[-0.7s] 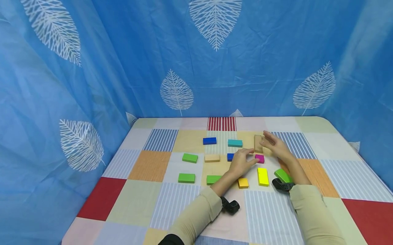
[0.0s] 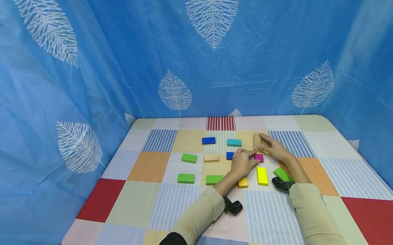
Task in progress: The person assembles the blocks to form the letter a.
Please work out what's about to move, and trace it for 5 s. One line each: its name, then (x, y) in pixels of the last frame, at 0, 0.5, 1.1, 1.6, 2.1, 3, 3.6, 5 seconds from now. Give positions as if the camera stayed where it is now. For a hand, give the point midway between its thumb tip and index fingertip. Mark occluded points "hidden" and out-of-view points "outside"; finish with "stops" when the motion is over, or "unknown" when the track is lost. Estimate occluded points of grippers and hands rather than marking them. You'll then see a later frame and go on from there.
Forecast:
plain wooden block: (257, 142) (255, 143) (250, 145) (250, 146) (249, 145) (249, 145) hidden (250, 146)
small magenta block: (259, 158) (256, 159) (248, 160) (249, 160) stops
left hand: (261, 155) (258, 157) (249, 158) (248, 159) (249, 159) (250, 158) (250, 158) (264, 172)
right hand: (261, 140) (259, 141) (253, 144) stops

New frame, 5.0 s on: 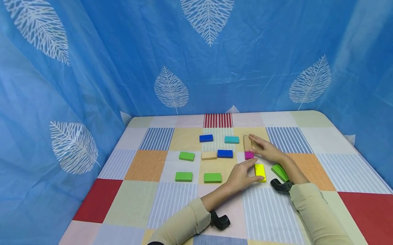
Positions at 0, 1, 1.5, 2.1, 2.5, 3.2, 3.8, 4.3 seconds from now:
yellow block: (260, 172) (257, 174) (250, 169) (250, 168) (250, 167) (250, 167) (251, 170) (251, 172)
left hand: (262, 169) (260, 174) (253, 170) (251, 168) (251, 167) (251, 167) (251, 170) (251, 171)

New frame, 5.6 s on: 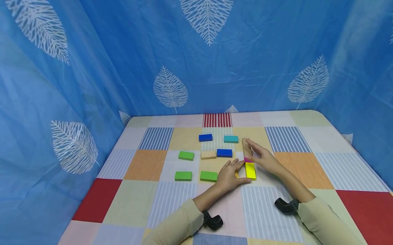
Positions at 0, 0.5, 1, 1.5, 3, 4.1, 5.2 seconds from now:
dark blue block: (224, 153) (224, 153) (224, 153) (224, 153) (231, 155) (236, 159) (236, 159)
green block: hidden (282, 169) (287, 162) stops
left hand: (250, 171) (249, 171) (250, 171) (250, 171) (231, 154) (237, 159) (212, 153)
right hand: (248, 148) (250, 153) (251, 155) (250, 157) unknown

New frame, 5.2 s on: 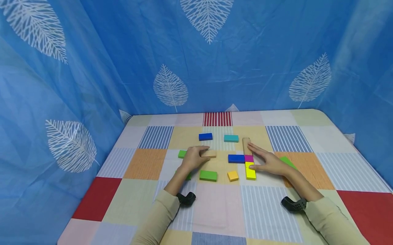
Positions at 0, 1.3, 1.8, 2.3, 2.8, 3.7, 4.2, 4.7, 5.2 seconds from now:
plain wooden block: (209, 154) (221, 159) stops
left hand: (212, 153) (223, 159) (224, 159) (227, 143) (229, 132) (232, 138) (236, 138) stops

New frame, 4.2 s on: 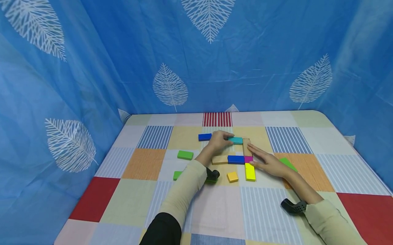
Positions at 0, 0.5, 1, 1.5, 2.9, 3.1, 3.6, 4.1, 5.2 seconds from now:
dark blue block: (205, 137) (205, 137) (205, 137) (205, 137) (205, 137) (205, 137) (205, 137) (217, 138) (220, 138)
left hand: (236, 139) (235, 139) (235, 139) (235, 138) (212, 128) (206, 131) (205, 136) (217, 137) (220, 139)

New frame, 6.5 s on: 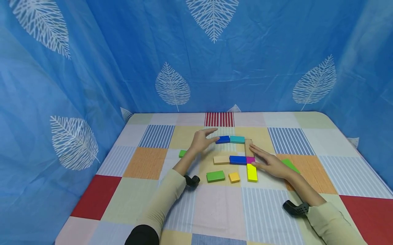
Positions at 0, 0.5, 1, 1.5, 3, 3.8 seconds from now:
small orange block: (234, 178) (234, 178) (234, 178) (234, 177) (249, 191) (251, 192)
green block: (216, 176) (216, 176) (215, 176) (218, 176) (236, 188) (234, 189)
left hand: (220, 133) (215, 161) (215, 177) (225, 178) (249, 191) (215, 153)

